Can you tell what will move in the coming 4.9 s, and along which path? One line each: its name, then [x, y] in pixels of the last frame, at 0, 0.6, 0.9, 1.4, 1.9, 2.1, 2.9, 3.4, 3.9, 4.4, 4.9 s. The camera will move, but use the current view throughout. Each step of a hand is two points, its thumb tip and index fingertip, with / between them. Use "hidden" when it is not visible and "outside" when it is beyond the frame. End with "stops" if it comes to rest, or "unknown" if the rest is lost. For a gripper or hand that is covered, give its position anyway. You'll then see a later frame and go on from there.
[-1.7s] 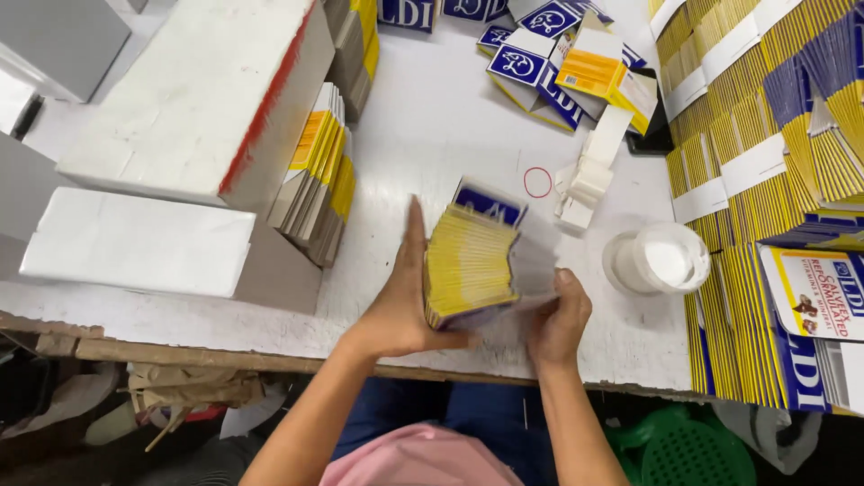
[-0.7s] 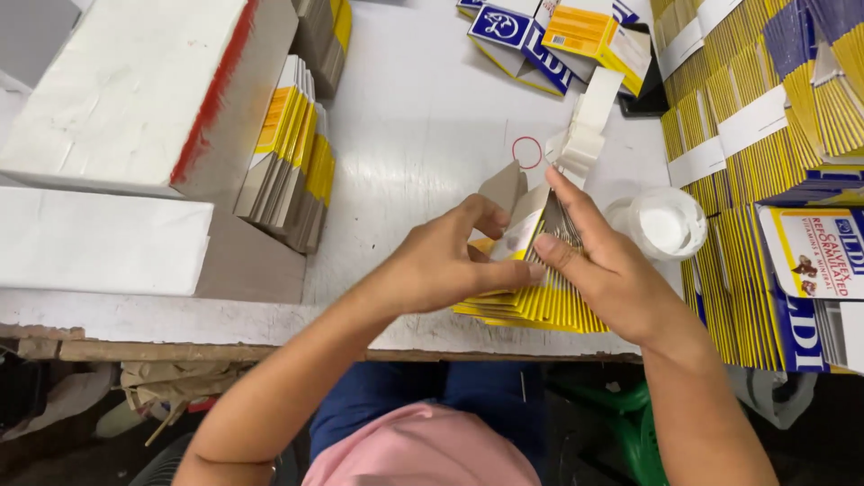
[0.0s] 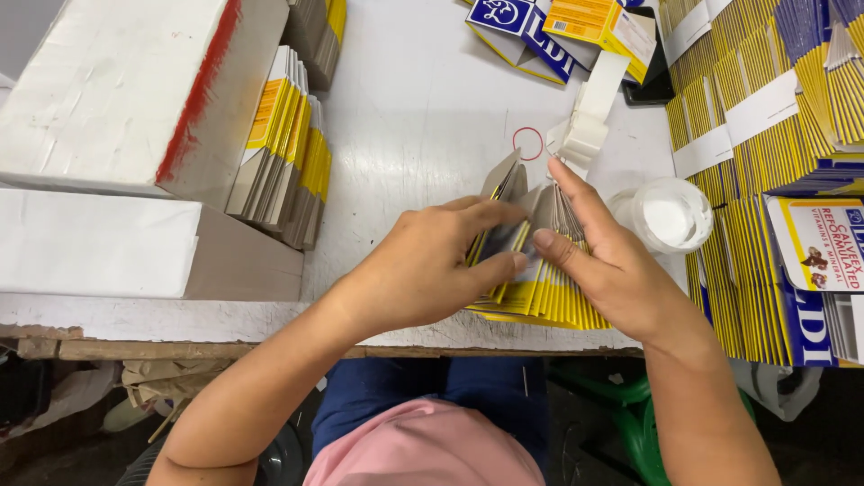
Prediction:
stack of flat LDI cartons: [533, 257] [537, 257] [539, 256] [547, 249] [457, 286] [435, 259] [474, 259] [473, 257] [472, 255] [472, 254] [489, 265]
left hand: [525, 268]/[520, 230] [537, 280]/[520, 241] [517, 270]/[524, 232] [506, 261]/[513, 214] [387, 203]/[435, 244] [420, 259]/[427, 238] [461, 248]/[474, 167] [481, 258]/[470, 192] [487, 263]/[474, 201] [489, 263]/[490, 202] [461, 250]/[490, 201]
right hand: [538, 236]/[548, 162] [533, 239]/[549, 162] [533, 239]/[549, 163] [573, 246]/[578, 199] [568, 358]/[548, 328] [518, 350]/[510, 272] [507, 232]/[509, 186] [507, 227]/[504, 185] [509, 226]/[506, 184] [515, 222]/[515, 177] [542, 267]/[540, 206]

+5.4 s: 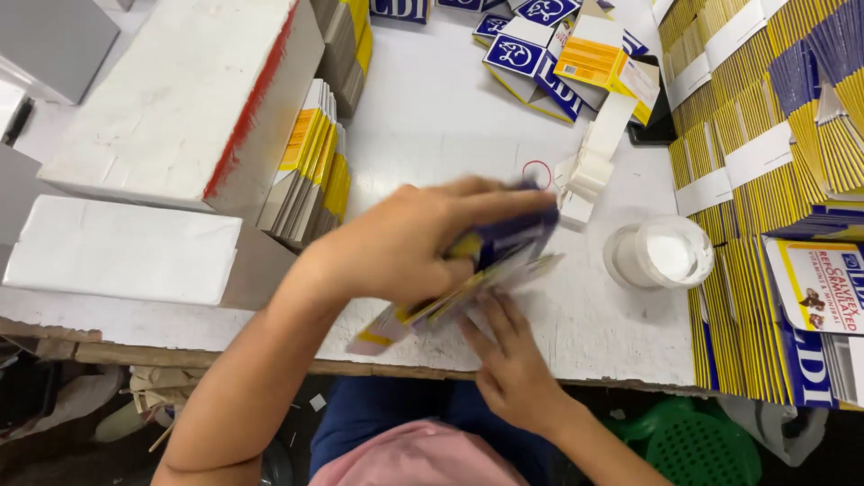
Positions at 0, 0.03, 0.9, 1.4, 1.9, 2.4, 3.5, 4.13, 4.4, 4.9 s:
stack of flat LDI cartons: [479, 263] [479, 262] [486, 263] [485, 250] [488, 202] [442, 117] [437, 119] [428, 122] [426, 119] [431, 114]
loose LDI carton with orange-backed flap: [570, 72] [570, 72] [570, 72] [570, 72] [570, 72] [564, 26] outside [419, 60] [407, 77] [405, 65]
left hand: [476, 252]/[527, 191] [473, 259]/[538, 189] [372, 353]/[434, 217] [450, 284]/[393, 205] [455, 220]/[423, 171] [420, 118]/[400, 115] [413, 118]/[393, 118] [385, 106]/[395, 111] [411, 116]/[391, 111] [411, 117]/[391, 110]
right hand: [487, 358]/[470, 322] [480, 351]/[469, 322] [489, 305]/[524, 239] [494, 288]/[512, 246] [490, 248]/[509, 216] [550, 81]/[555, 59] outside [445, 138]/[464, 118] [475, 117]/[482, 125] [563, 7]/outside

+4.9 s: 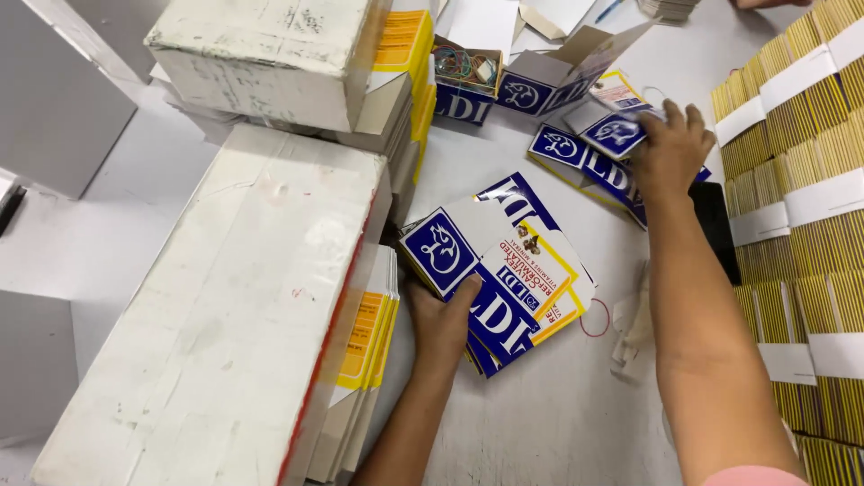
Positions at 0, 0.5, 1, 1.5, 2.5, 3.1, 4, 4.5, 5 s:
stack of flat LDI cartons: [497, 274] [505, 268] [500, 274] [496, 274] [497, 299] [507, 291] [528, 315] outside outside
loose blue and white LDI carton: [614, 119] [517, 264] [523, 281] hidden hidden hidden hidden hidden hidden
loose blue and white LDI carton: [591, 162] [591, 162] [610, 144] [492, 283] [492, 303] hidden hidden hidden hidden
loose blue and white LDI carton: [702, 205] [702, 205] [702, 205] [702, 205] [579, 296] [507, 294] hidden hidden hidden
loose blue and white LDI carton: [560, 74] [560, 74] [560, 74] [560, 74] [560, 74] [556, 76] [525, 294] hidden hidden
left hand: [474, 279]/[447, 256] [490, 280]/[473, 262] [479, 280]/[449, 255] [489, 289]/[469, 261] [487, 290]/[468, 262] [481, 294]/[466, 267] [500, 329]/[492, 294] outside/[445, 430] outside
right hand: [649, 139]/[652, 111] [506, 304]/[507, 267] [635, 170]/[642, 143] [555, 256]/[554, 242] [529, 219]/[541, 230] [619, 70]/[606, 27] [575, 312]/[600, 273] [597, 461]/[592, 394] outside/[616, 484]

